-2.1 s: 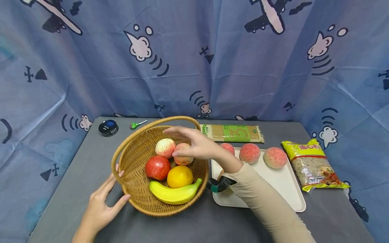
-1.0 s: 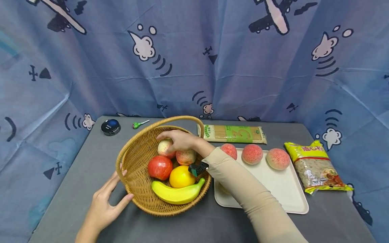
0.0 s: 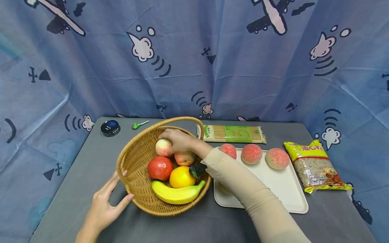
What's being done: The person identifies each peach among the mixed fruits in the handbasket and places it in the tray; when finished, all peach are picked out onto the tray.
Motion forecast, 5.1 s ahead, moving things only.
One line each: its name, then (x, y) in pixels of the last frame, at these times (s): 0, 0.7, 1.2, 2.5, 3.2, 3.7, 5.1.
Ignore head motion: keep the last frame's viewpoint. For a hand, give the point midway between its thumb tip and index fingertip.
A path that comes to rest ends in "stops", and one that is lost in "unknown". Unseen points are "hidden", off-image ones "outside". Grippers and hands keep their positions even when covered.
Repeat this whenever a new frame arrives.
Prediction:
pink and cream peach: (165, 147) (157, 144) (162, 149) (248, 170) (255, 179) (258, 182) (258, 184)
right hand: (168, 147) (163, 141) (169, 147) (259, 167) (266, 176) (269, 182) (222, 160)

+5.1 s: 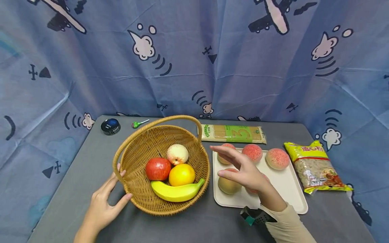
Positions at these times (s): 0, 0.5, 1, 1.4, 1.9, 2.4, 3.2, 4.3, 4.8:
pink and cream peach: (177, 155) (177, 155) (177, 155) (177, 155) (178, 155) (178, 155) (168, 148) (225, 158) (267, 166)
right hand: (222, 160) (179, 138) (170, 138) (174, 144) (177, 150) (178, 152) (172, 145) (233, 156) (276, 165)

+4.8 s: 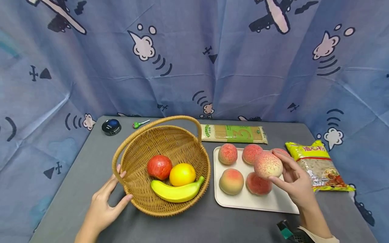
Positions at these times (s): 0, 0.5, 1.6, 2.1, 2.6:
pink and cream peach: (268, 166) (287, 178) (287, 184) (288, 183) (288, 187)
right hand: (277, 165) (295, 176) (294, 180) (294, 182) (295, 184)

